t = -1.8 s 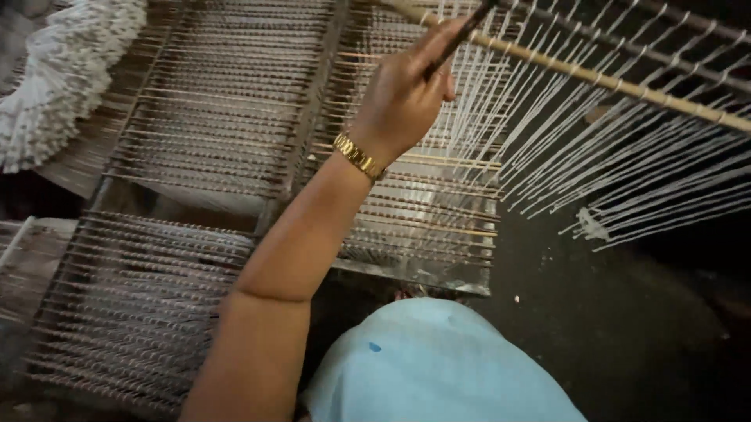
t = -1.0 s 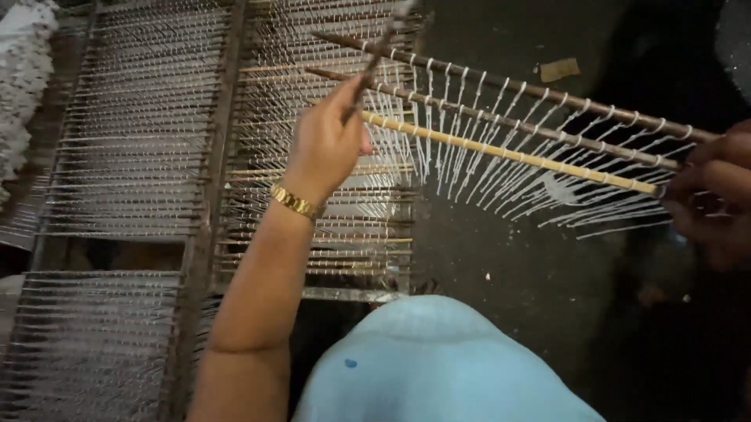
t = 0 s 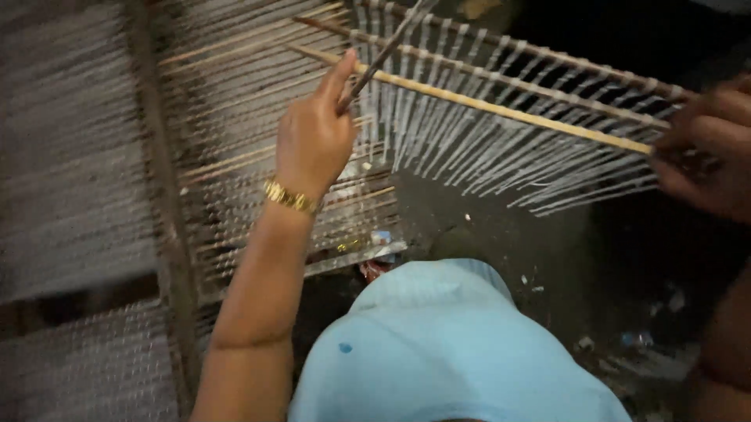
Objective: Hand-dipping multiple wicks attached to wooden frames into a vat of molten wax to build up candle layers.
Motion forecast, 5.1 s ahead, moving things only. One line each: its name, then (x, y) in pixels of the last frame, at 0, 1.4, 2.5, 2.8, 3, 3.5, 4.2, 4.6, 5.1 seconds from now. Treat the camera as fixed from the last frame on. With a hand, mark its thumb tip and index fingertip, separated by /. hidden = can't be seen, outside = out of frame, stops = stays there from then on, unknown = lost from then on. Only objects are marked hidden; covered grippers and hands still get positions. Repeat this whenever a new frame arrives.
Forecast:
three wooden rods with hanging wicks: (499, 84) (621, 5) outside outside outside outside outside outside outside
wax-coated wooden stick: (381, 56) hidden (419, 32) (423, 66) (429, 93) (419, 110) (415, 105) (442, 98) (477, 81)
left hand: (335, 114)/(349, 52) (561, 43)/(568, 23) (427, 58)/(419, 54) (430, 78)/(424, 70) (428, 106)/(422, 105) (408, 126)/(412, 123) (413, 116)/(406, 121) (444, 103)/(433, 112) (478, 91)/(464, 101)
right hand: (647, 159)/(660, 143) (718, 59)/(731, 48) outside outside outside outside outside outside outside

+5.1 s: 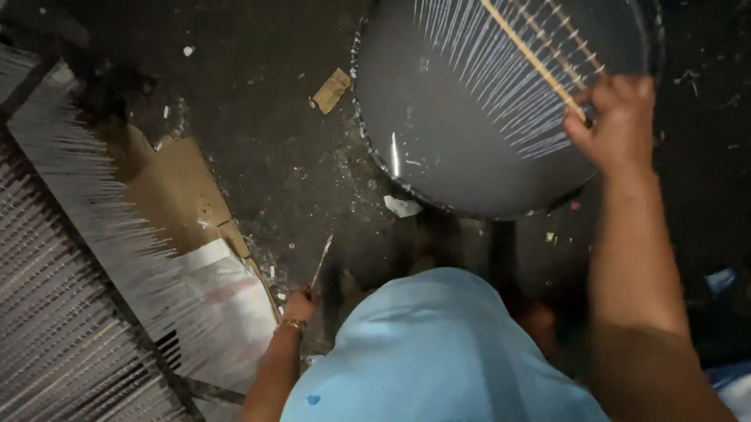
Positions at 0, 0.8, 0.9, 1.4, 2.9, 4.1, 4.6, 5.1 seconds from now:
three wooden rods with hanging wicks: (534, 41) (497, 68) (494, 70) (484, 69) (555, 19) (482, 52) (474, 82) (475, 91)
wax-coated wooden stick: (319, 268) (334, 271) (333, 271) (321, 238) (543, 143) (405, 199) (383, 211) (364, 229)
left hand: (319, 289)/(312, 295) (331, 298)/(325, 290) (331, 299)/(326, 290) (318, 270)/(318, 264) (469, 184)/(481, 162) (376, 223)/(383, 214) (353, 246)/(359, 236) (334, 268)/(341, 254)
right hand: (569, 113)/(579, 101) (529, 140)/(538, 134) (526, 143)/(534, 136) (518, 139)/(528, 132) (695, 46)/outside (531, 130)/(539, 122) (508, 144)/(513, 142) (500, 145)/(508, 138)

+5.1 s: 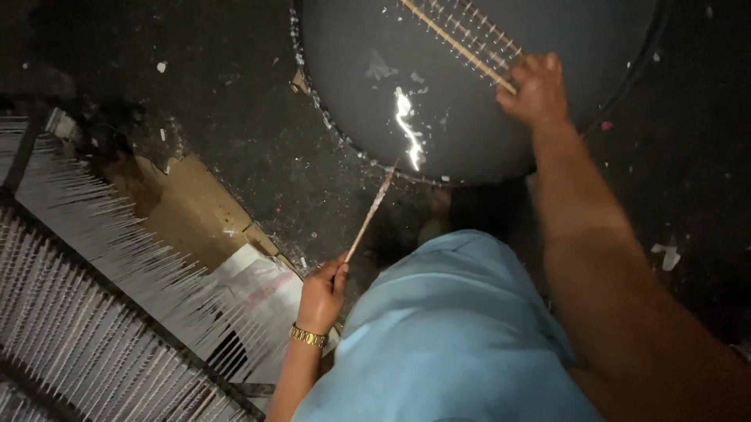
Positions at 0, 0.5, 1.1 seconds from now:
three wooden rods with hanging wicks: (458, 29) outside outside
wax-coated wooden stick: (367, 220) (335, 197) (358, 168)
left hand: (344, 267)/(349, 251) (324, 251)/(331, 237) (346, 222)/(351, 209)
right hand: (501, 86)/(509, 76) (609, 16)/outside outside

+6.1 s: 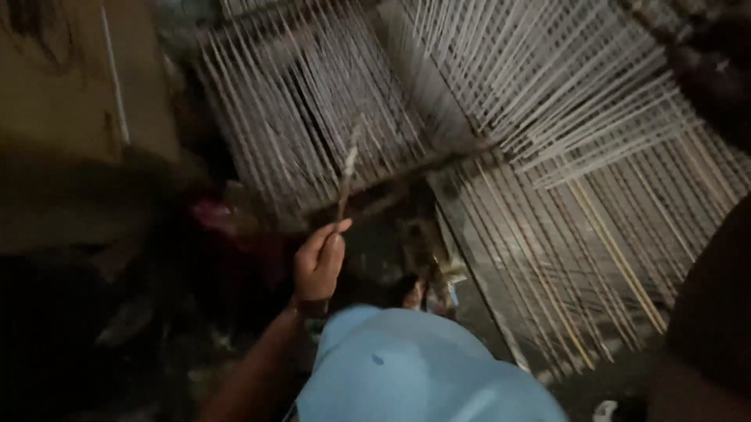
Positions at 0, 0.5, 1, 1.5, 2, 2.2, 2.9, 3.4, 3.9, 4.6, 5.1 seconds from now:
three wooden rods with hanging wicks: (552, 53) (460, 7) outside (416, 24) (429, 51) (429, 56) (426, 65) (422, 58) (420, 58) (422, 64) (415, 63)
wax-coated wooden stick: (346, 182) (269, 129) (265, 132) (260, 145) (247, 142) (244, 141) (242, 148) (246, 144) (247, 146) (247, 147) (238, 152)
left hand: (336, 237)/(346, 221) (264, 183)/(276, 170) (255, 184)/(267, 172) (252, 194)/(261, 184) (244, 186)/(255, 179) (243, 186)/(253, 177) (242, 191)/(252, 182) (244, 189)/(254, 178) (243, 190)/(253, 180) (243, 191)/(254, 181) (236, 197)/(246, 186)
right hand: (677, 55)/(693, 38) outside (453, 49)/(466, 52) (435, 85)/(442, 90) (434, 97)/(439, 101) (437, 102)/(442, 102) (445, 95)/(445, 95) (420, 122)/(405, 107) (425, 121)/(408, 90) (417, 115)/(408, 106) (397, 104)/(406, 106)

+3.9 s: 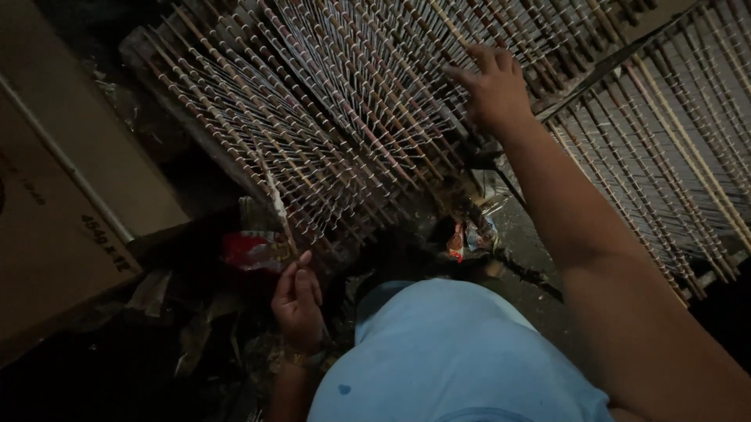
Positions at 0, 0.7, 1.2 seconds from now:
right hand: (474, 101)/(446, 66) (462, 95)/(446, 84) (429, 83)/(439, 80)

